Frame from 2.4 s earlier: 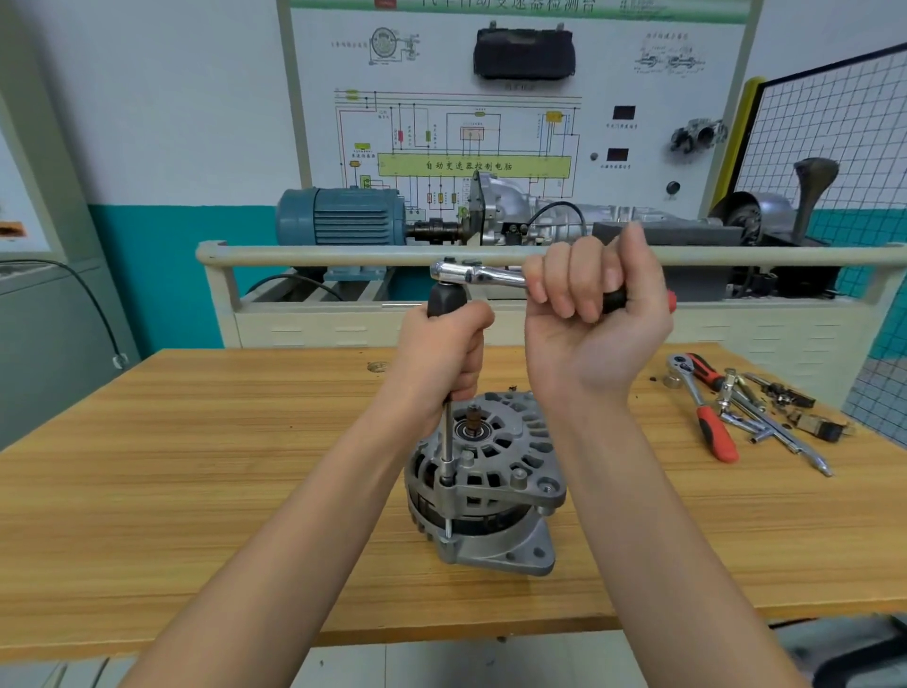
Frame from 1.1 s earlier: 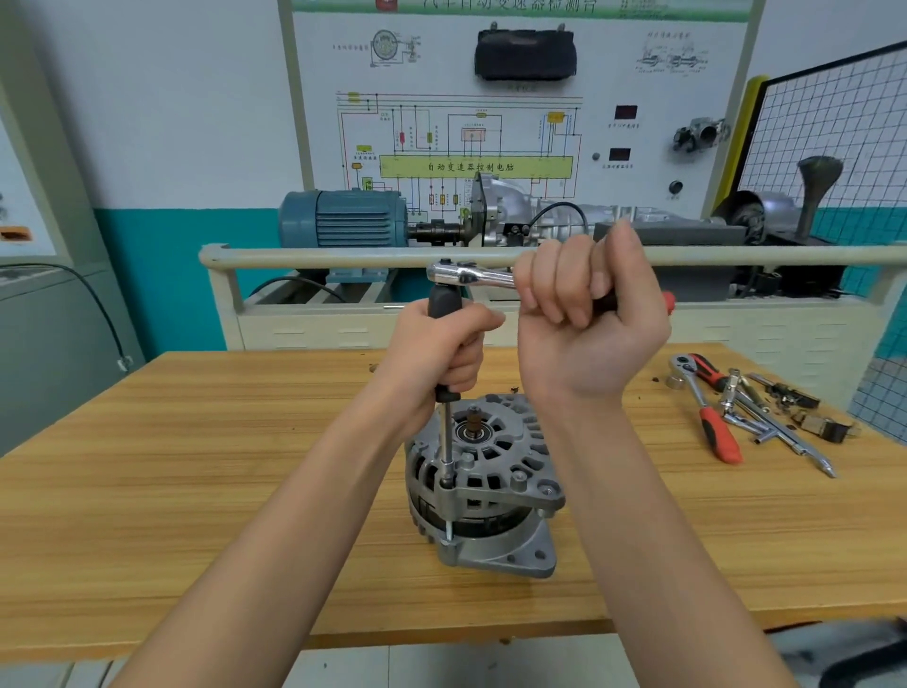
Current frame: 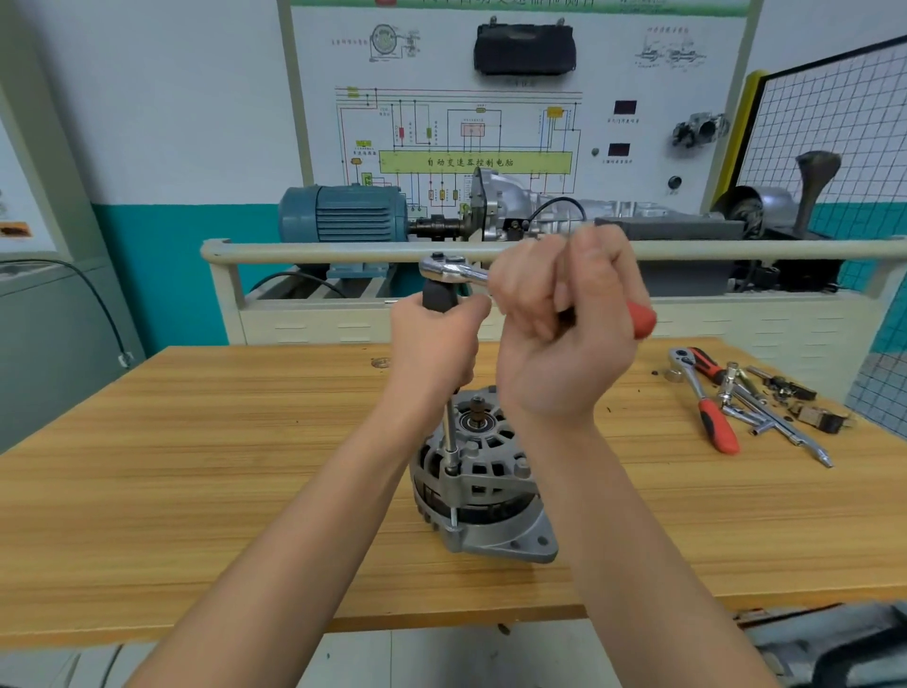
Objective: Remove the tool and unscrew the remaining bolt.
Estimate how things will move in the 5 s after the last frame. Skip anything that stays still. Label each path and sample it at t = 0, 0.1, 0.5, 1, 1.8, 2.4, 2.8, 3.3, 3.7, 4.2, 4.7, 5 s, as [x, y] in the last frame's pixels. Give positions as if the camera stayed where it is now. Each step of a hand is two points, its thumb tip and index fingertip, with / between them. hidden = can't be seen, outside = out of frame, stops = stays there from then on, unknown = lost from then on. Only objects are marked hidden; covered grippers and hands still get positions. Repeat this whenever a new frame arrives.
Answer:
red-handled ratchet with black socket driver: [439, 292] [445, 293] [452, 286] [449, 289] [456, 289] [462, 285] [456, 286] [457, 285] [451, 282] stops
left hand: [480, 312]/[452, 323] [493, 321]/[461, 331] [511, 314]/[454, 334] [487, 308]/[459, 324] [494, 306]/[472, 331] [524, 321]/[468, 335] [495, 306]/[465, 327] [518, 314]/[478, 330] [496, 303]/[460, 318] [518, 322]/[474, 335] [497, 306]/[466, 322] [498, 312]/[465, 328]
right hand: [552, 230]/[566, 304] [595, 219]/[604, 297] [590, 215]/[601, 268] [586, 229]/[597, 307] [573, 241]/[580, 307] [593, 222]/[605, 275] [607, 220]/[608, 284] [598, 213]/[612, 266] [596, 209]/[604, 279] [599, 213]/[612, 268] [596, 224]/[597, 287] [600, 222]/[602, 296]

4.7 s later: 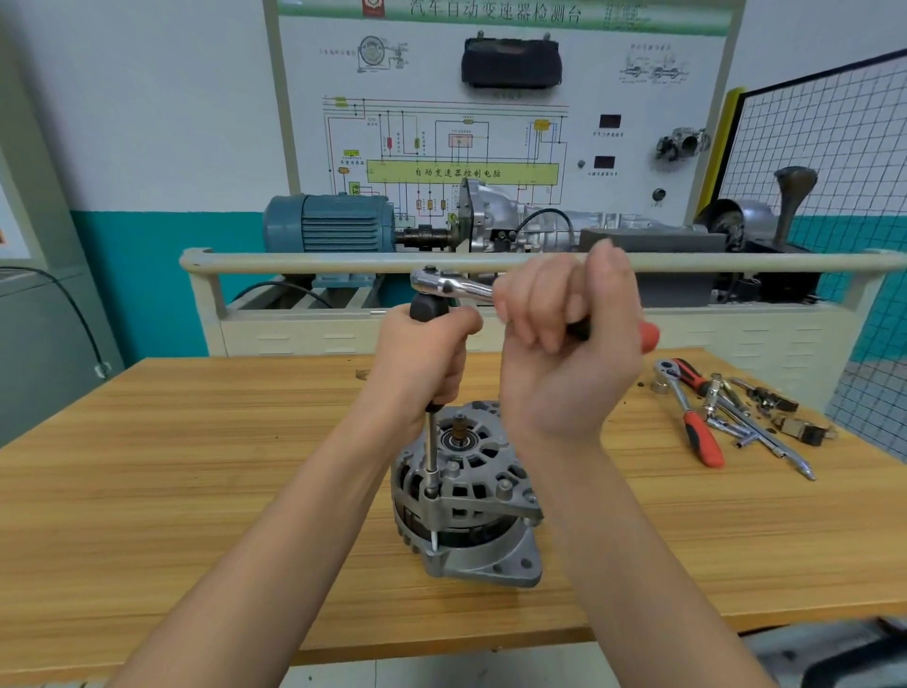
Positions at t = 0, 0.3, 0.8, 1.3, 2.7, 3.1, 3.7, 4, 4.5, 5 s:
red-handled ratchet with black socket driver: [428, 305] [425, 306] [427, 304] [422, 305] [417, 308] [445, 307] [423, 306] [447, 305] [427, 307] [438, 300]
left hand: [476, 323]/[443, 341] [477, 329]/[442, 347] [486, 333]/[434, 358] [484, 336]/[452, 355] [460, 317]/[430, 336] [506, 346]/[450, 365] [469, 326]/[438, 341] [508, 340]/[452, 360] [470, 330]/[438, 337] [498, 329]/[440, 346]
right hand: [573, 244]/[574, 309] [577, 242]/[580, 318] [583, 234]/[589, 295] [571, 230]/[586, 287] [519, 245]/[538, 289] [569, 230]/[586, 285] [563, 238]/[574, 317] [575, 238]/[591, 291] [549, 240]/[561, 287] [585, 235]/[599, 290]

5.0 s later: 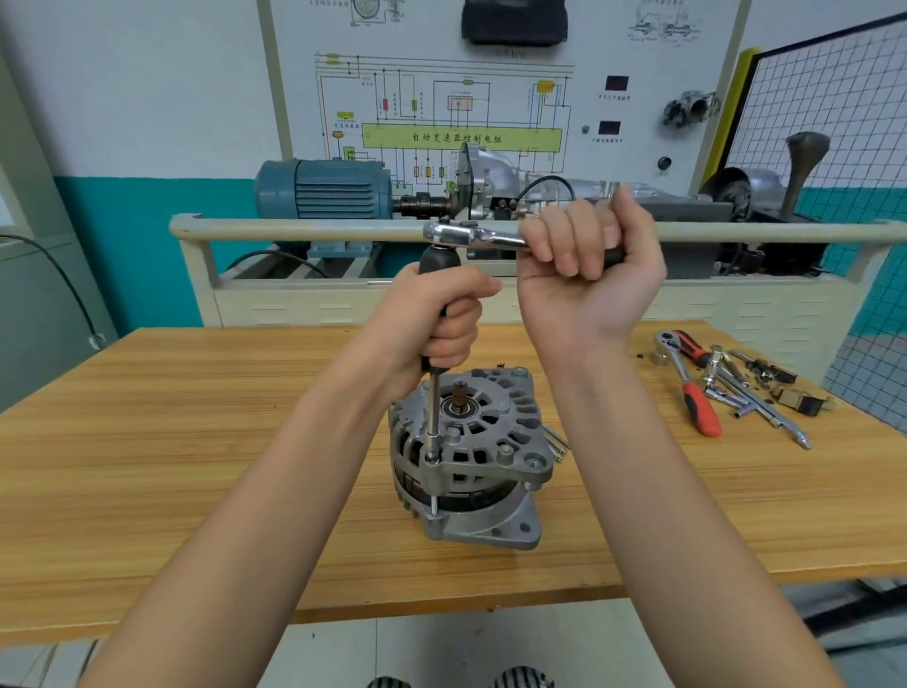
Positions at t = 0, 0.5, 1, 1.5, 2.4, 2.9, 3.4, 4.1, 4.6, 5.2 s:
red-handled ratchet with black socket driver: [439, 260] [435, 262] [422, 262] [440, 263] [444, 260] [426, 261] [436, 254] [437, 256] [418, 263] [418, 259]
left hand: [501, 292]/[441, 308] [503, 299]/[459, 314] [472, 285]/[432, 302] [504, 301]/[455, 320] [502, 293]/[454, 317] [467, 279]/[438, 293] [489, 280]/[446, 304] [497, 293]/[443, 309] [463, 279]/[430, 295] [474, 281]/[429, 300]
right hand: [595, 190]/[609, 248] [597, 179]/[610, 246] [566, 182]/[582, 228] [591, 183]/[606, 240] [583, 185]/[602, 241] [556, 191]/[571, 267] [589, 188]/[605, 245] [575, 182]/[591, 233] [560, 181]/[568, 265] [579, 179]/[586, 242]

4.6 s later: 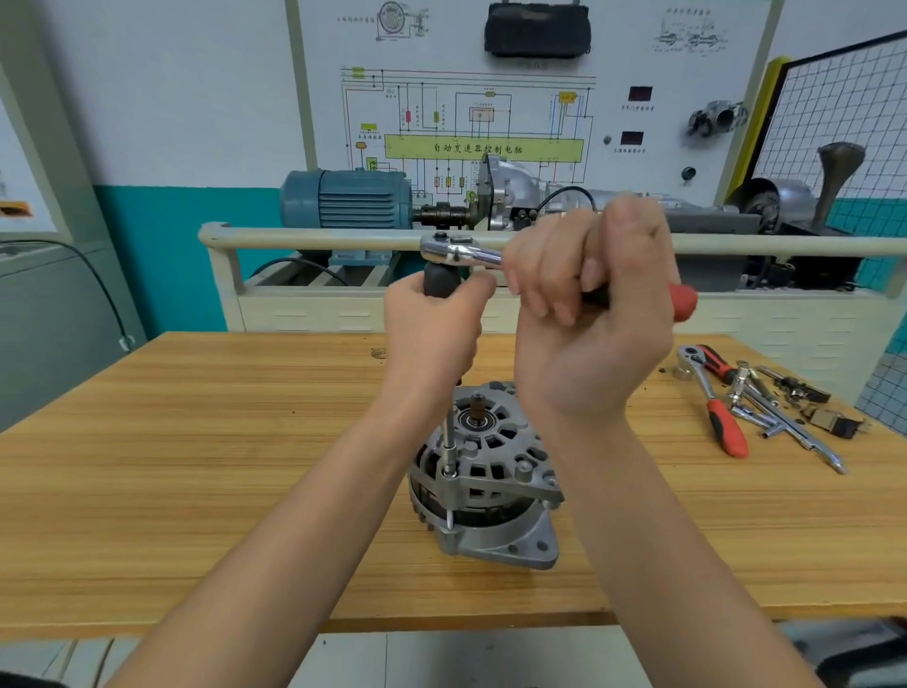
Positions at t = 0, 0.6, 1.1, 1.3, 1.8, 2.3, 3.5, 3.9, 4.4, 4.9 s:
red-handled ratchet with black socket driver: [441, 278] [441, 274] [454, 274] [449, 271] [452, 275] [450, 271] [453, 269] [460, 222] [381, 143] [323, 301]
long silver bolt: [449, 515] [447, 513] [449, 517] [448, 516] [448, 514] [448, 512] [448, 512] [448, 464] [460, 417] [482, 370]
left hand: [485, 292]/[452, 308] [496, 295]/[451, 314] [514, 309]/[467, 328] [513, 300]/[455, 324] [519, 291]/[472, 317] [506, 296]/[458, 319] [518, 294]/[455, 327] [532, 257]/[459, 283] [451, 155]/[400, 199] [348, 263]/[334, 292]
right hand: [588, 200]/[595, 285] [607, 197]/[613, 260] [603, 196]/[619, 254] [608, 196]/[621, 253] [621, 194]/[628, 278] [612, 194]/[619, 253] [609, 170]/[622, 219] [638, 113]/[653, 175] [473, 234]/[441, 244] [471, 372]/[461, 401]

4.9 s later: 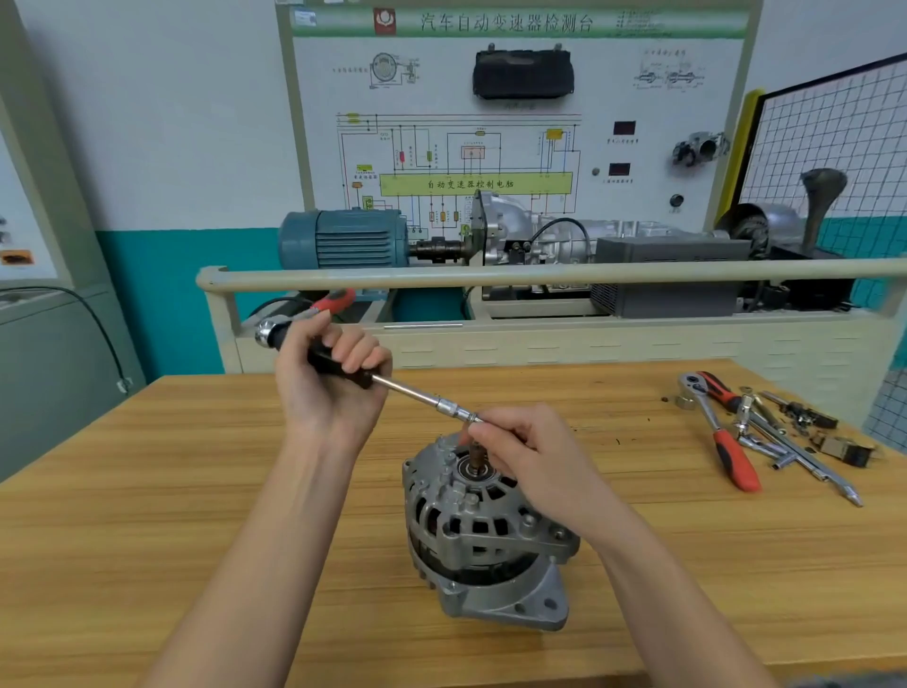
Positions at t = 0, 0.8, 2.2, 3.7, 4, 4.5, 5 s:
red-handled ratchet with black socket driver: [315, 355] [306, 368] [371, 327] [697, 368] [673, 452] [624, 504] [640, 491]
long silver bolt: [479, 420] [476, 430] [538, 406] hidden hidden hidden hidden
left hand: [340, 315]/[325, 345] [381, 339]/[389, 402] [472, 357]/[444, 396] [685, 418]/[675, 439] [632, 526]/[645, 499] [571, 538]/[575, 526] [655, 557]/[654, 494]
right hand: [468, 422]/[459, 453] [463, 426]/[481, 459] [536, 408]/[515, 423] [695, 324]/[681, 333] [663, 420]/[650, 426] [616, 476]/[628, 486] [630, 473]/[650, 471]

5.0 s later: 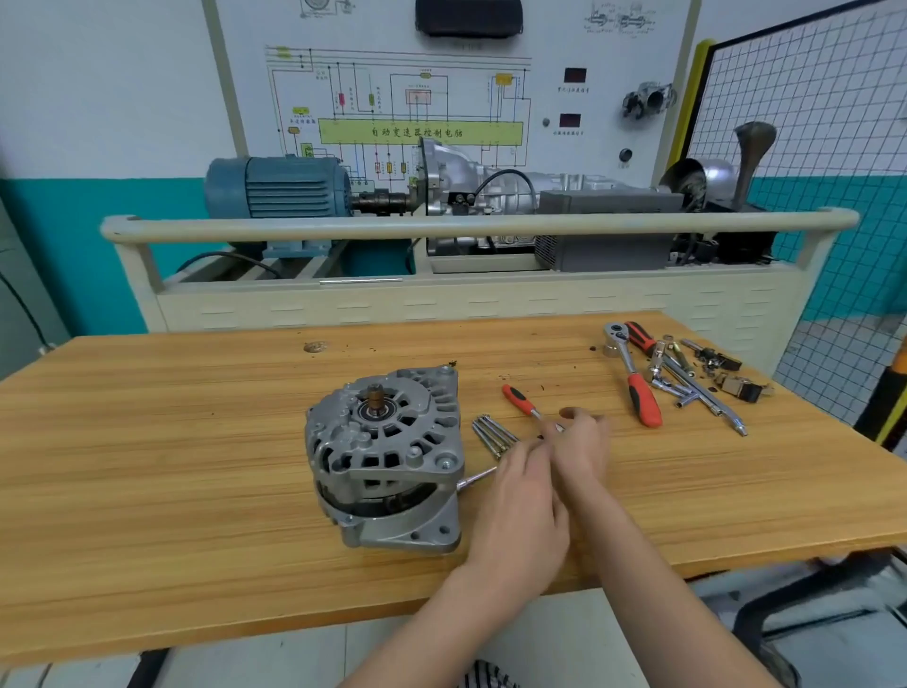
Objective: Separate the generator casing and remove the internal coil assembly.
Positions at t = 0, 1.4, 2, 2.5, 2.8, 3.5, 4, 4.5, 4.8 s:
gray metal alternator: [387, 460] [396, 466] [322, 444] [349, 440] [340, 453] [289, 449] [277, 455] [309, 453] [317, 456]
left hand: [544, 483]/[549, 427] [395, 388]/[383, 378] [283, 388]/[304, 389] [306, 408]/[319, 391] [322, 378]/[330, 377] [296, 397]/[280, 372] [294, 384]/[300, 385] [293, 398]/[319, 408] [289, 418]/[309, 426]
right hand: [543, 414]/[564, 412] [452, 415]/[424, 422] [399, 397]/[405, 413] [419, 376]/[424, 390] [415, 379]/[425, 378] [335, 384]/[345, 374] [318, 393]/[332, 377] [269, 374]/[270, 358] [255, 392]/[249, 375]

